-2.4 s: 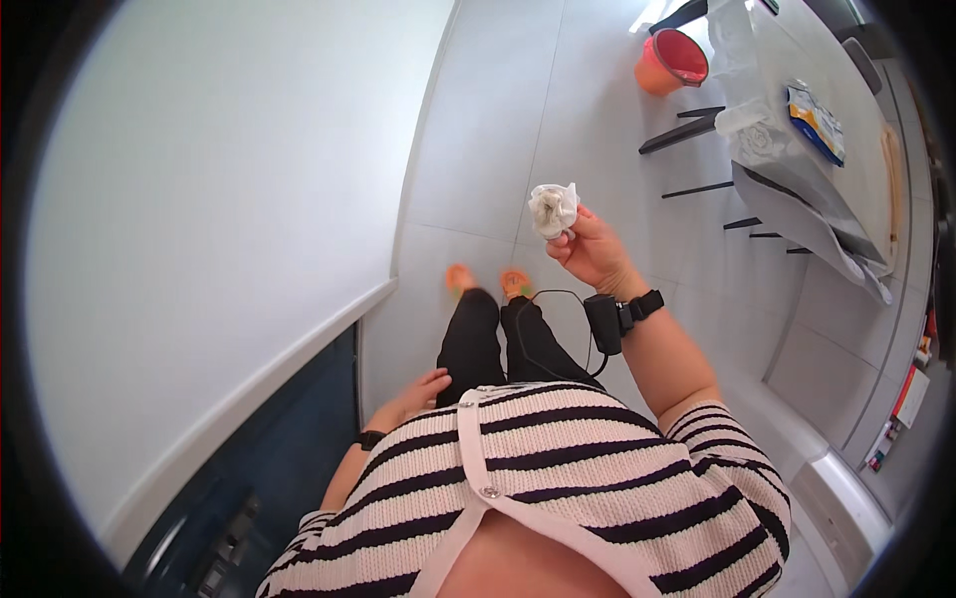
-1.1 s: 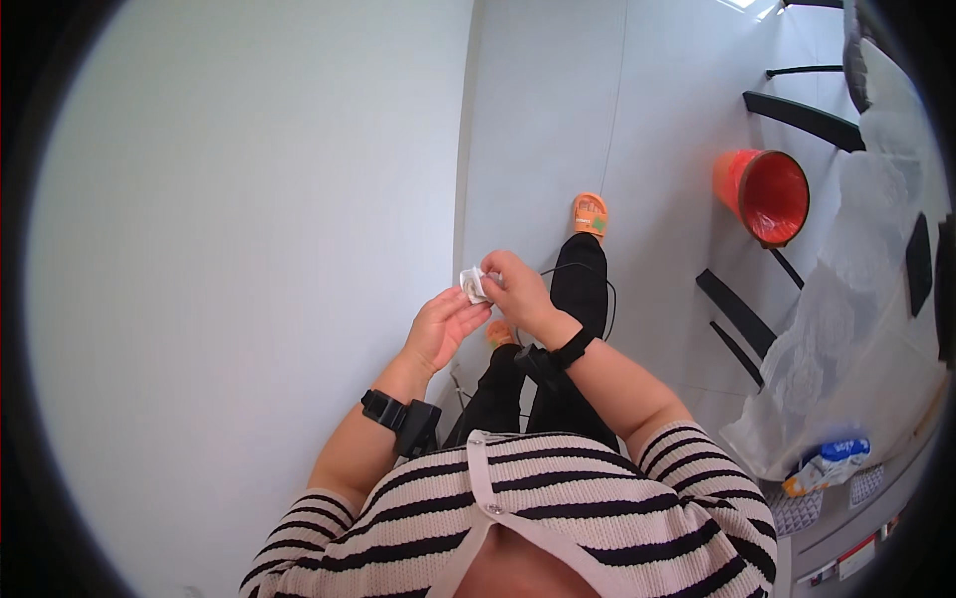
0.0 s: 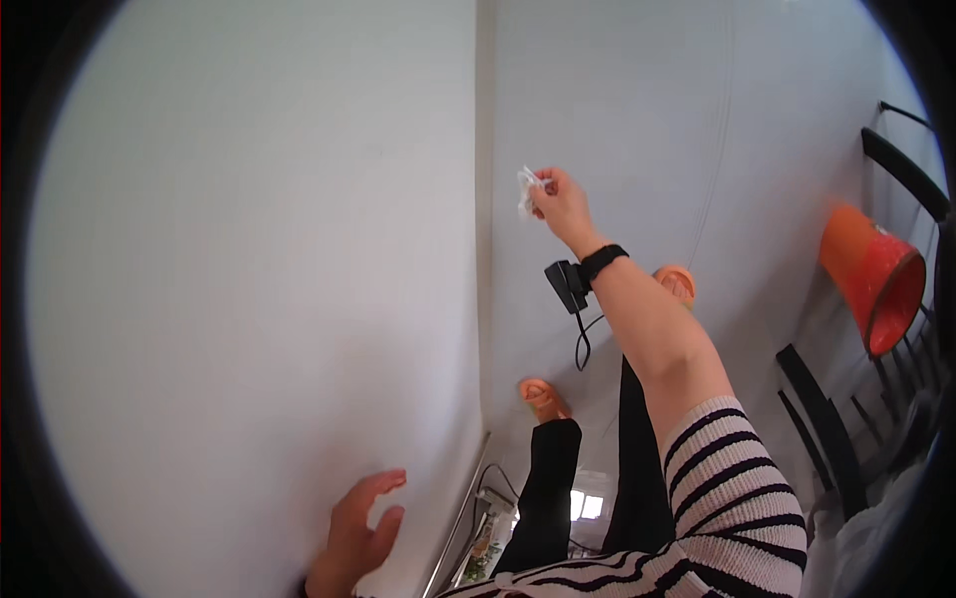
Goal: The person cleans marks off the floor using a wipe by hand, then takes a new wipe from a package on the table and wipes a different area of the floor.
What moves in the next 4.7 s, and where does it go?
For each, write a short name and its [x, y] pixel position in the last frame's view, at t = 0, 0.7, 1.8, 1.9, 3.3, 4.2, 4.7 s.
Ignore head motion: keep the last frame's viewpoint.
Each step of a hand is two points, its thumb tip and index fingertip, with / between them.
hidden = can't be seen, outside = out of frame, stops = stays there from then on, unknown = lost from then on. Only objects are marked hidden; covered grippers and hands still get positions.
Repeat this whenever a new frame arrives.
crumpled white wipe: [527, 191] [493, 84] [511, 300] [517, 299] [547, 232] [532, 180] [523, 151]
left hand: [403, 509]/[398, 475] [388, 493]/[391, 465] [365, 355]/[354, 304] [368, 362]/[358, 310] [331, 434]/[329, 371] [330, 443]/[351, 414] [350, 446]/[360, 411]
right hand: [533, 183]/[534, 178] [501, 75]/[496, 69] [523, 287]/[517, 280] [527, 290]/[521, 284] [553, 222]/[558, 209] outside [528, 155]/[523, 150]

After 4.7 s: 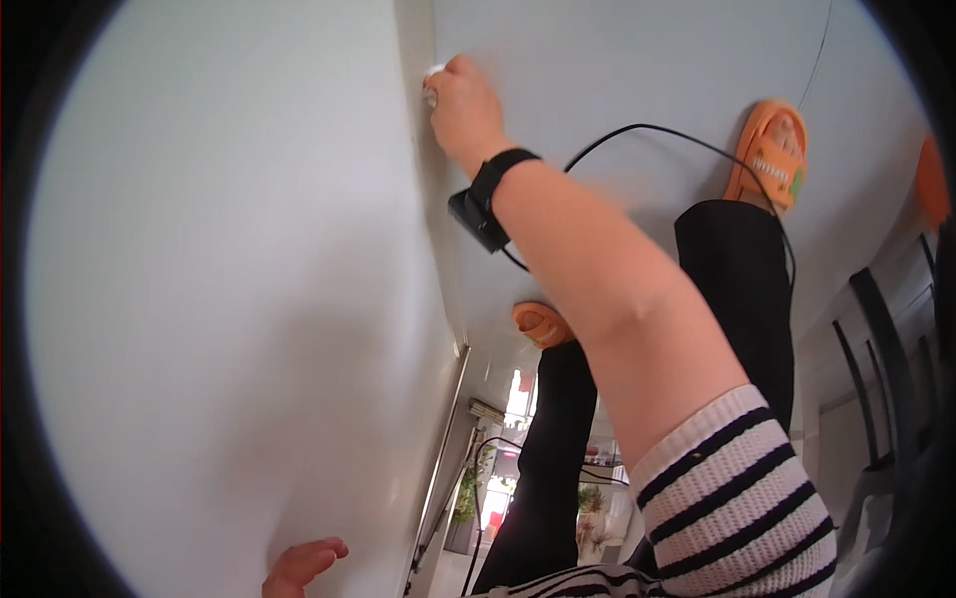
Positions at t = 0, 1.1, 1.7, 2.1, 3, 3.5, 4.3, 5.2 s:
crumpled white wipe: [432, 84] [437, 155] [466, 299] [592, 508] hidden hidden hidden hidden
left hand: outside/[334, 554] [375, 576]/[359, 534] [420, 557]/[413, 527] [472, 583]/[475, 558] unknown
right hand: [439, 88]/[432, 81] [443, 169]/[440, 163] [473, 291]/[463, 282] [624, 508]/[566, 482] unknown

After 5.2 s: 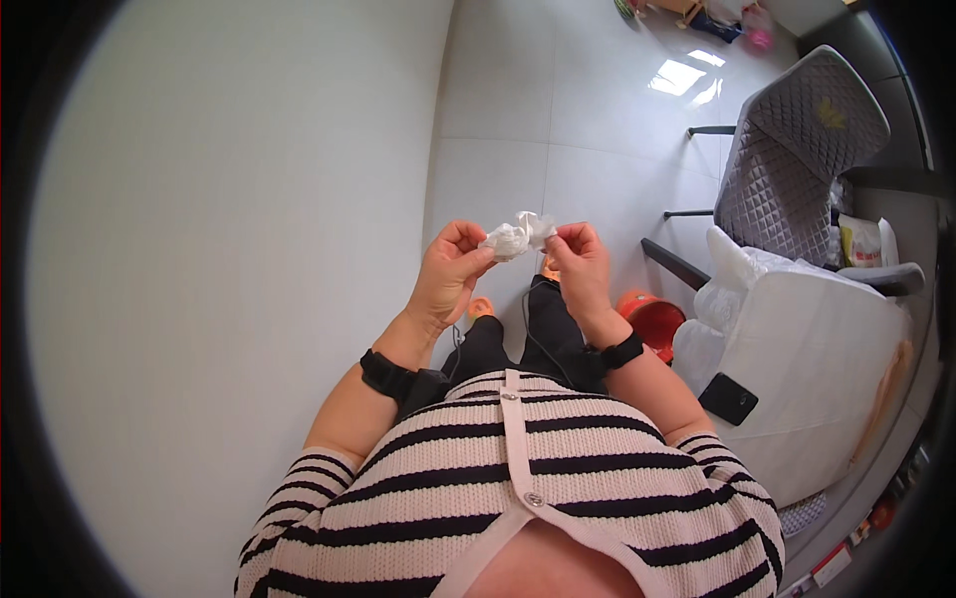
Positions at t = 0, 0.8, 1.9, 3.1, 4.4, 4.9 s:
crumpled white wipe: [517, 236] [467, 237] [430, 281] [585, 263] [597, 289] [610, 301]
left hand: [490, 248]/[483, 232] [459, 247]/[456, 219] [372, 254]/[376, 245] [404, 285]/[405, 278] [527, 275]/[531, 277] [540, 277]/[541, 279]
right hand: [551, 231]/[554, 229] [470, 239]/[477, 225] [432, 280]/[433, 270] [589, 259]/[584, 248] [601, 285]/[609, 291] [613, 297]/[624, 302]

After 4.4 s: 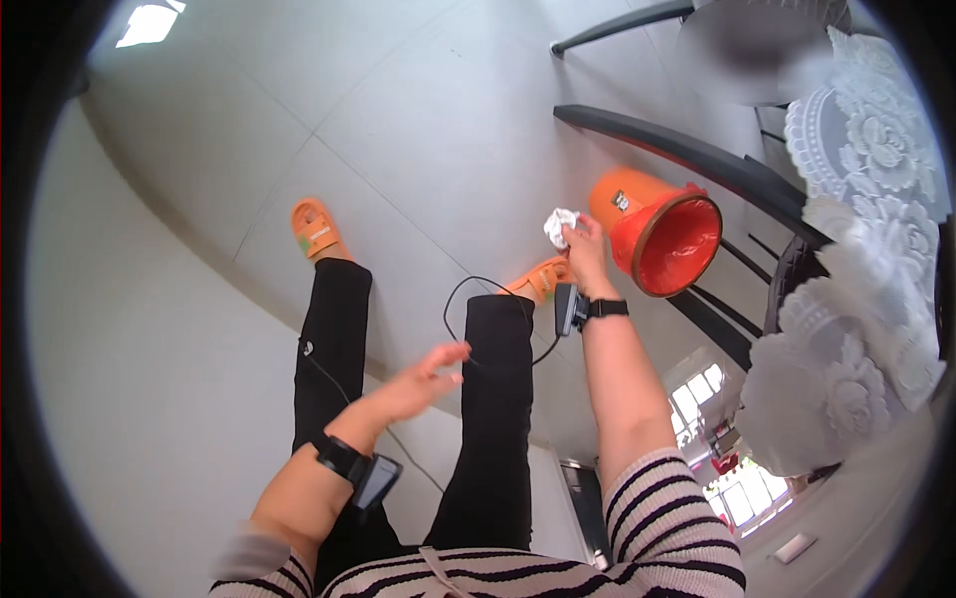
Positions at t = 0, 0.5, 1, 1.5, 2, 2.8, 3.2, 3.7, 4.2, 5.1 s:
crumpled white wipe: [560, 227] [577, 199] [554, 258] [632, 313] [573, 271] [572, 260] [543, 236] [546, 237] [567, 239] [532, 219]
left hand: [460, 372]/[465, 346] [475, 322]/[477, 309] [496, 375]/[494, 319] [457, 387]/[453, 372] [393, 326]/[394, 322] [458, 269]/[453, 262] [454, 276]/[453, 272] [455, 274]/[454, 270] [463, 276]/[462, 271] [470, 280]/[470, 277]
right hand: [561, 222]/[577, 212] [577, 193]/[595, 186] [561, 254]/[566, 246] [637, 319]/[638, 306] [570, 267]/[575, 266] [574, 258]/[577, 256] [550, 237]/[551, 234] [547, 239]/[549, 237] [568, 237]/[568, 236] [535, 223]/[536, 221]

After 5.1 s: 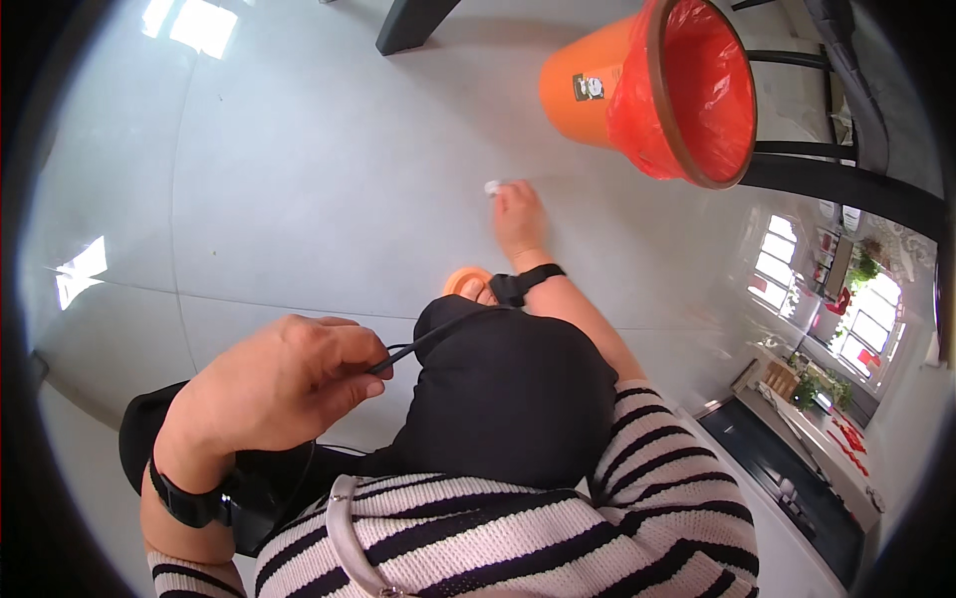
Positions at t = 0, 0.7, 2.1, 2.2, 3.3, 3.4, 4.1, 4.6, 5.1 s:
crumpled white wipe: [493, 188] [521, 183] [495, 68] [547, 21] [491, 29] [436, 78] [457, 114] [481, 81] [422, 99]
left hand: [373, 383]/[374, 375] [372, 393]/[376, 384] [328, 354]/[342, 344] [316, 340]/[330, 328] [324, 375]/[332, 367] [324, 365]/[335, 355] [339, 378]/[350, 372] [360, 386]/[369, 375] [355, 366]/[364, 358]
right hand: [500, 190]/[500, 187] [532, 182]/[534, 184] [501, 69]/[503, 68] [547, 24]/[552, 17] [496, 29]/[491, 24] [444, 77]/[437, 73] [471, 105]/[464, 96] [487, 82]/[482, 76] [434, 96]/[428, 91]

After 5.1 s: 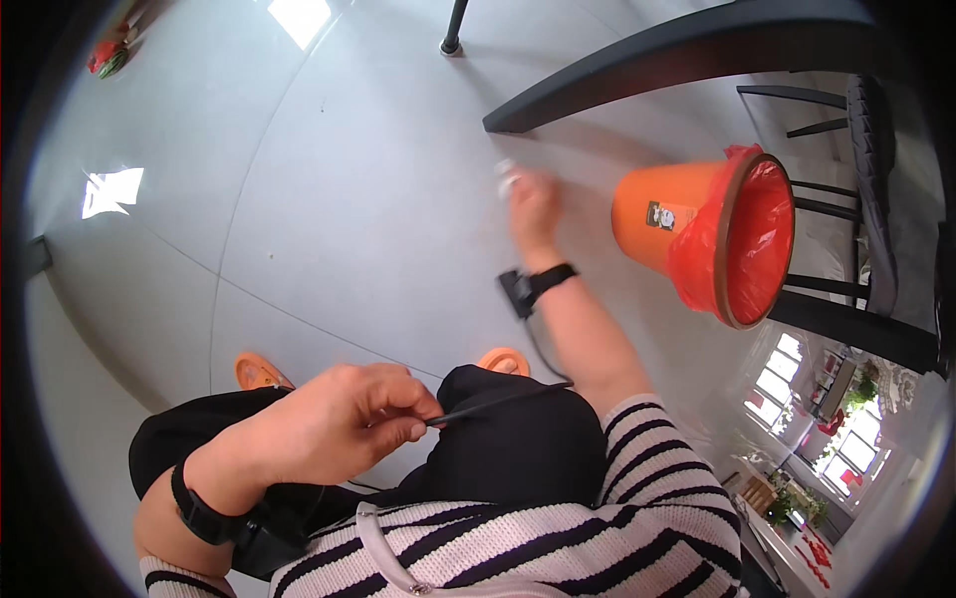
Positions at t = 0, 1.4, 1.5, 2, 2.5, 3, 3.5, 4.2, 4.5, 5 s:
crumpled white wipe: [506, 178] [580, 218] [551, 219] [508, 262] [361, 201] [403, 220] [456, 168] [433, 133] [470, 87] [418, 133]
left hand: [426, 430]/[434, 424] [345, 442]/[356, 443] [328, 428]/[338, 428] [314, 440]/[327, 442] [299, 372]/[311, 379] [299, 412]/[310, 417] [300, 414]/[312, 418] [298, 426]/[315, 425] [293, 411]/[307, 412] [284, 425]/[299, 435]
right hand: [518, 179]/[514, 172] [589, 217]/[586, 209] [557, 219]/[556, 212] [515, 268]/[520, 251] [377, 201]/[376, 192] [422, 216]/[418, 207] [468, 173]/[467, 162] [449, 128]/[451, 122] [474, 84]/[473, 84] [436, 126]/[425, 118]

